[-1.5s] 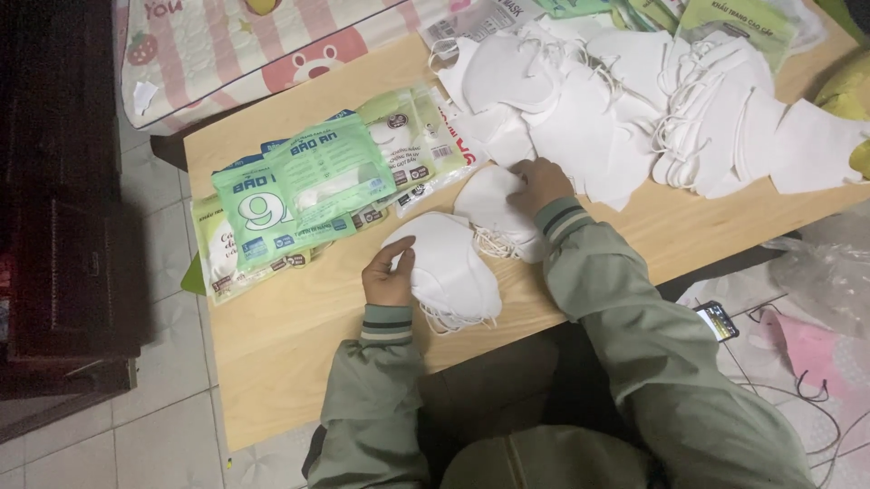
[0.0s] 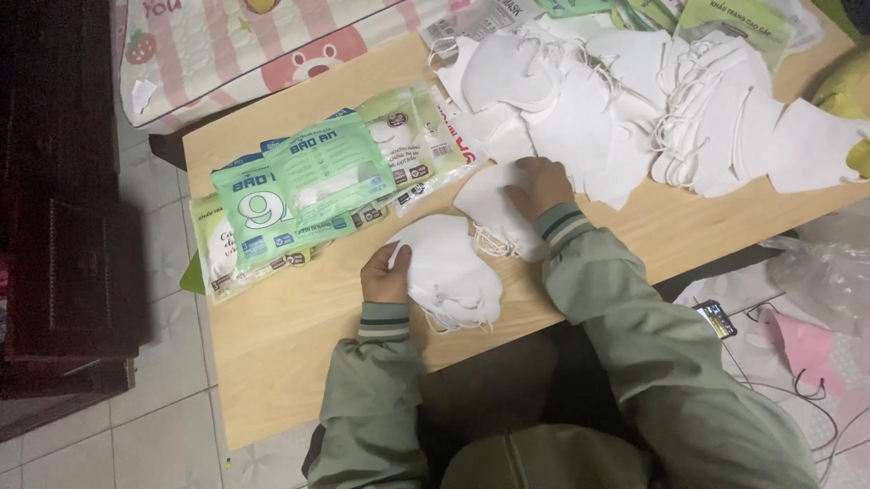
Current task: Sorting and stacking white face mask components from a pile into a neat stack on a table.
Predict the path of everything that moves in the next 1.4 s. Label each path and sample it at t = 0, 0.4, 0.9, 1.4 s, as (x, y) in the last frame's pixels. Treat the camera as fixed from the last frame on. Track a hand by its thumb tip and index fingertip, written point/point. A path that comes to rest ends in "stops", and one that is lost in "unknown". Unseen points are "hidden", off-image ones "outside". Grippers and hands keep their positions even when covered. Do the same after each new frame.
white face mask: (489, 198) (491, 200) (455, 236) (439, 255)
right hand: (513, 192)/(518, 167) (519, 180)/(519, 165) (485, 202)/(485, 192) (498, 194)/(499, 178)

